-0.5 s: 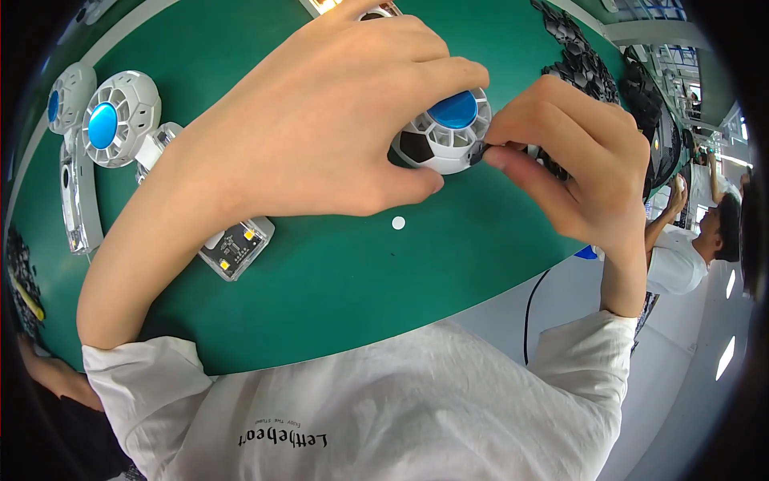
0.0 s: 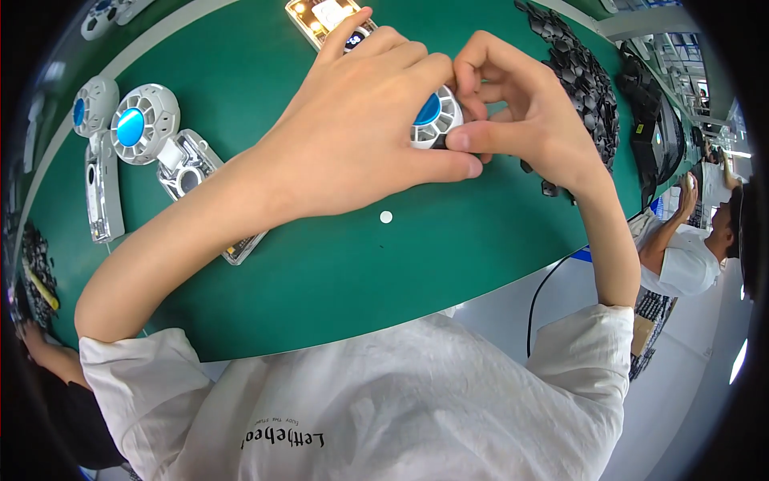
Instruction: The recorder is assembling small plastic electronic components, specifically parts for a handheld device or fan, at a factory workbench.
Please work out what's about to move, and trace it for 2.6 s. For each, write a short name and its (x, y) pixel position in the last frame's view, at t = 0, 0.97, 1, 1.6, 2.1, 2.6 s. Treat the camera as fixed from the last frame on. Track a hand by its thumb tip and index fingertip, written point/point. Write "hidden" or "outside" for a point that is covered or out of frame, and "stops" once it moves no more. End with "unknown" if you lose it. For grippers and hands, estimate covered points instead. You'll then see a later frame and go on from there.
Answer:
white handheld fan with lit handle: (390, 78) (360, 81) (362, 80) (363, 76) (385, 74) (372, 75)
left hand: (450, 170)/(456, 89) (418, 159)/(413, 107) (423, 163)/(417, 110) (441, 162)/(430, 117) (457, 166)/(442, 120) (451, 162)/(438, 114)
right hand: (448, 142)/(465, 97) outside outside outside outside outside

